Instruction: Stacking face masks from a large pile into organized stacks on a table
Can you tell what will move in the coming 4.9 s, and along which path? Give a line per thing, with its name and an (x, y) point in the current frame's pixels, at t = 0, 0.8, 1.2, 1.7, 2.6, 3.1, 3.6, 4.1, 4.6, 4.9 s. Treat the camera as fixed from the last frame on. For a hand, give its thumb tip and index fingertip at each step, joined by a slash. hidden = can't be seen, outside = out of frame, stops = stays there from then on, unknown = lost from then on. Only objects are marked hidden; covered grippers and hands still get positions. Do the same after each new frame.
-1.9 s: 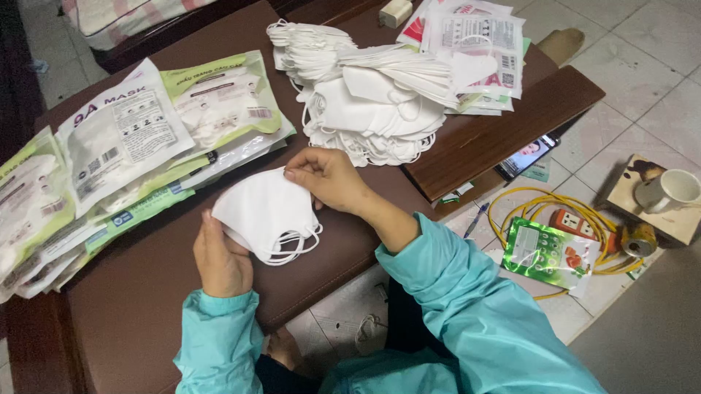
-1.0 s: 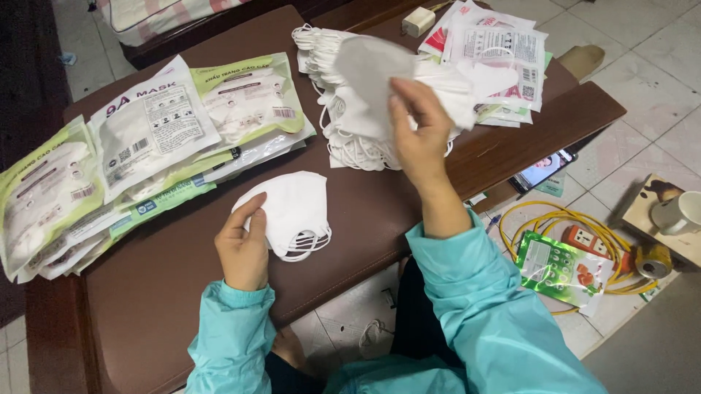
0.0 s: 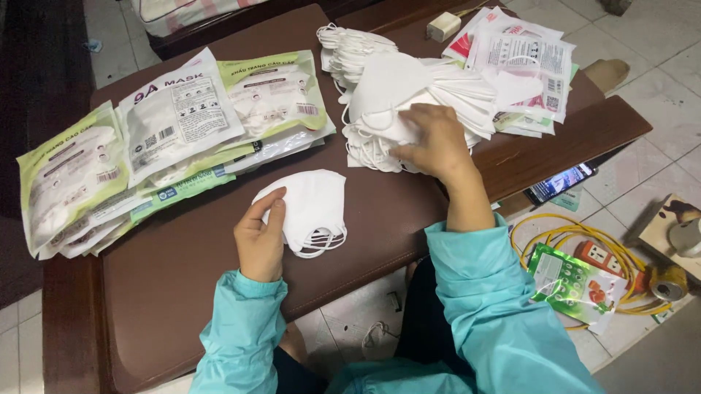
small stack of white face masks: (307, 208) (304, 209) (304, 208) (300, 208) (310, 213) (308, 212) (325, 232) (317, 221) (309, 217) (323, 228)
white folded face mask: (392, 124) (369, 148) (358, 147) (360, 147) (316, 208) hidden hidden hidden hidden hidden
white folded face mask: hidden hidden hidden hidden (369, 147) (371, 135) (329, 226) hidden hidden hidden
white folded face mask: hidden hidden hidden hidden hidden hidden (392, 148) (384, 149) (391, 159) (351, 230)
left hand: (282, 203)/(282, 191) (279, 202)/(280, 191) (279, 201)/(280, 189) (277, 201)/(277, 190) (288, 206)/(271, 181) (285, 208)/(280, 196) (306, 211)/(303, 207) (290, 205)/(288, 203) (280, 203)/(280, 201) (295, 204)/(301, 207)
right hand: (395, 151)/(401, 115) (399, 134)/(402, 118) (377, 168)/(364, 145) (372, 131)/(367, 127) (387, 166)/(381, 155) (373, 145)/(370, 142) (314, 203)/(312, 187) (409, 179)/(397, 156) (416, 136)/(406, 125) (331, 196)/(330, 185)

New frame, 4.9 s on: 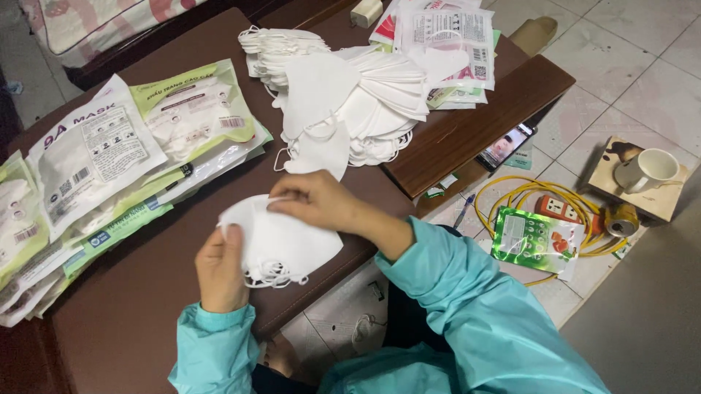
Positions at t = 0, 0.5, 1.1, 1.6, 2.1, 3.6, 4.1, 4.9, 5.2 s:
small stack of white face masks: (271, 241) (254, 230) (268, 219) (303, 185) (291, 185) (265, 193) (272, 194) (262, 199) (260, 192)
white folded face mask: (323, 151) (313, 163) (319, 132) (317, 174) hidden hidden hidden hidden hidden
white folded face mask: hidden hidden hidden hidden hidden (322, 108) (282, 190) hidden hidden
white folded face mask: hidden hidden hidden hidden hidden (322, 181) (314, 168) (301, 149) (311, 132)
left hand: (237, 222)/(245, 224) (222, 217)/(222, 222) (241, 205)/(236, 207) (285, 176)/(276, 166) (270, 177)/(213, 159) (226, 189)/(241, 186) (264, 183)/(256, 179) (240, 197)/(236, 187) (233, 186)/(242, 182)
right hand: (270, 207)/(267, 197) (335, 168)/(333, 132) (352, 120)/(347, 112) (323, 147)/(320, 141) (297, 151)/(307, 111) (352, 100)/(355, 92) (287, 163)/(288, 151) (320, 146)/(319, 133) (328, 123)/(333, 98)

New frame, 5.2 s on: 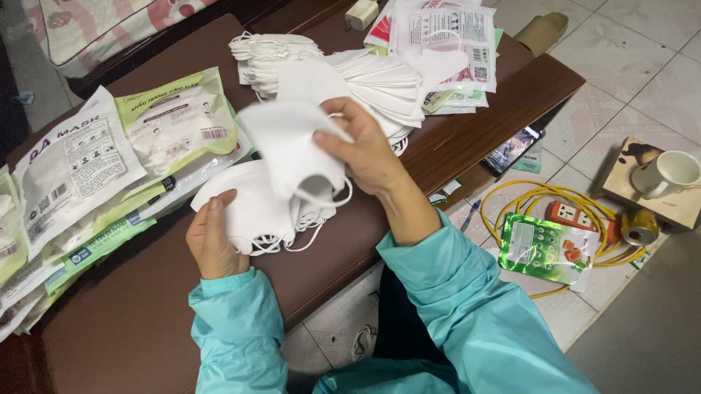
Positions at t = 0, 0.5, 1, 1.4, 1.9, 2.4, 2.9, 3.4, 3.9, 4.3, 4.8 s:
small stack of white face masks: (246, 206) (245, 208) (243, 221) (242, 222) (256, 224) (238, 217) (244, 216) (260, 209) (262, 209) (260, 208) (269, 208)
white folded face mask: (294, 144) (252, 203) hidden hidden hidden hidden hidden hidden hidden hidden hidden
white folded face mask: hidden (311, 206) (294, 192) (289, 187) (272, 188) (238, 212) hidden hidden hidden hidden hidden
white folded face mask: hidden hidden hidden hidden hidden (296, 195) (290, 163) (321, 152) (318, 157) (305, 148) (272, 202)
left hand: (217, 200)/(228, 195) (219, 203)/(213, 195) (217, 209)/(178, 177) (215, 217)/(211, 205) (220, 202)/(241, 192) (204, 209)/(207, 197) (217, 211)/(207, 189) (235, 207)/(227, 197) (239, 208)/(233, 198) (235, 202)/(235, 193) (245, 197)/(244, 195)
right hand: (311, 135)/(318, 108) (287, 164)/(289, 143) (300, 199)/(301, 158) (298, 184)/(296, 166) (278, 184)/(279, 148) (301, 192)/(299, 161) (319, 152)/(316, 142) (345, 140)/(349, 124) (342, 150)/(348, 144) (329, 128)/(339, 113) (315, 149)/(320, 119)

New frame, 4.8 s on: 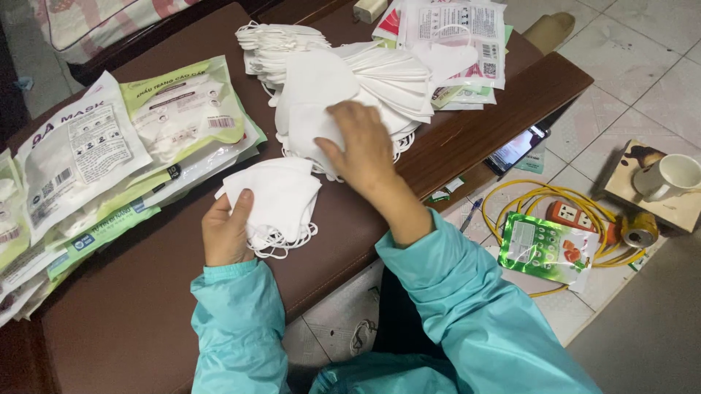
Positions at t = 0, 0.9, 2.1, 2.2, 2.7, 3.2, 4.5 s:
white folded face mask: (312, 134) (272, 193) hidden hidden hidden hidden hidden
white folded face mask: hidden hidden hidden hidden (335, 90) (326, 120) (342, 125)
left hand: (250, 188)/(249, 186) (260, 189)/(256, 186) (252, 190)/(247, 183) (253, 190)/(249, 188) (237, 185)/(236, 183) (248, 194)/(233, 175) (278, 197)/(263, 192)
right hand: (322, 142)/(328, 112) (282, 170)/(282, 155) (348, 84)/(340, 63) (379, 101)/(376, 75) (359, 102)/(356, 84) (345, 143)/(335, 109) (290, 167)/(287, 154)

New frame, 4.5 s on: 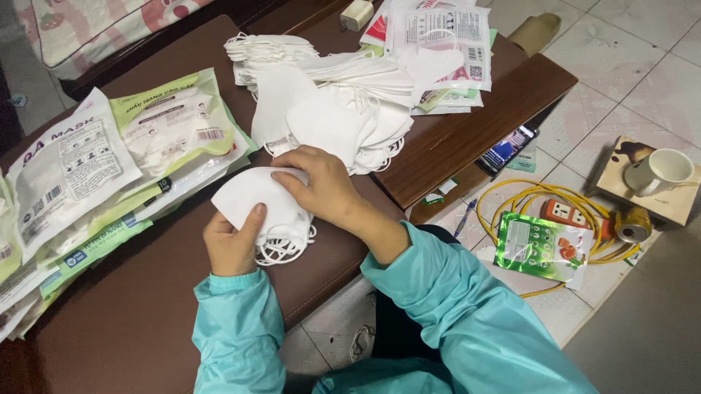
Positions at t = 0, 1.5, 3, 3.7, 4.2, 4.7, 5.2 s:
white folded face mask: (325, 129) (325, 129) (295, 129) (276, 190) hidden hidden hidden
white folded face mask: (261, 199) (262, 174) hidden hidden hidden hidden hidden
white folded face mask: hidden hidden hidden (326, 147) (314, 140) (278, 176) (267, 172)
left hand: (265, 204)/(250, 199) (267, 209)/(246, 192) (248, 202)/(230, 184) (247, 202)/(243, 199) (240, 200)/(236, 198) (222, 200)/(236, 188) (242, 202)/(233, 190)
right hand: (275, 174)/(271, 162) (267, 184)/(272, 170) (311, 142)/(315, 107) (325, 152)/(332, 97) (328, 115)/(331, 109) (280, 155)/(286, 150) (301, 144)/(301, 128)

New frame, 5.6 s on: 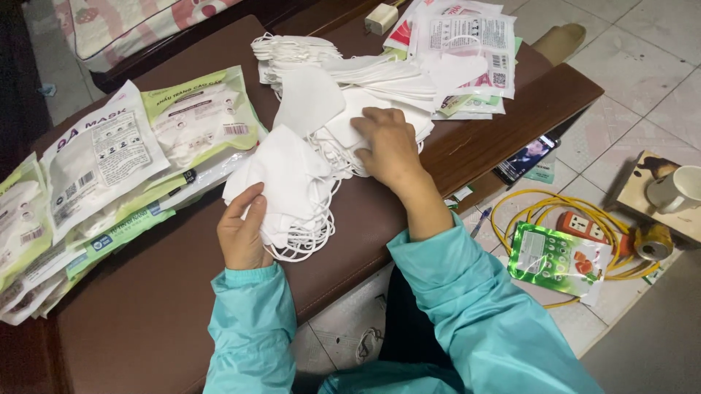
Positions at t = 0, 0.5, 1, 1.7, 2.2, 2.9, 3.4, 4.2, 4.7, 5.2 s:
small stack of white face masks: (282, 195) (281, 196) (296, 223) (294, 201) (281, 207) (292, 219) (291, 204) (296, 204) (295, 206) (289, 206)
white folded face mask: (353, 123) (354, 127) (299, 215) hidden hidden hidden hidden hidden hidden hidden
white folded face mask: hidden hidden (360, 121) (357, 122) (334, 182) (307, 235) hidden hidden hidden hidden
white folded face mask: hidden hidden hidden hidden hidden (369, 117) (369, 117) (369, 117) (369, 118) (362, 138)
left hand: (264, 198)/(257, 187) (267, 200)/(259, 189) (298, 207)/(292, 202) (278, 196)/(272, 194) (253, 199)/(247, 192) (254, 209)/(278, 207) (272, 202)/(264, 192) (275, 203)/(270, 194) (275, 205)/(269, 196) (269, 204)/(262, 194)
right hand: (362, 153)/(353, 125) (387, 109)/(384, 98) (291, 186)/(281, 175) (365, 152)/(354, 133) (351, 136)/(342, 126) (288, 201)/(297, 194) (362, 160)/(355, 133) (370, 133)/(363, 121) (372, 133)/(362, 123) (400, 99)/(393, 90)

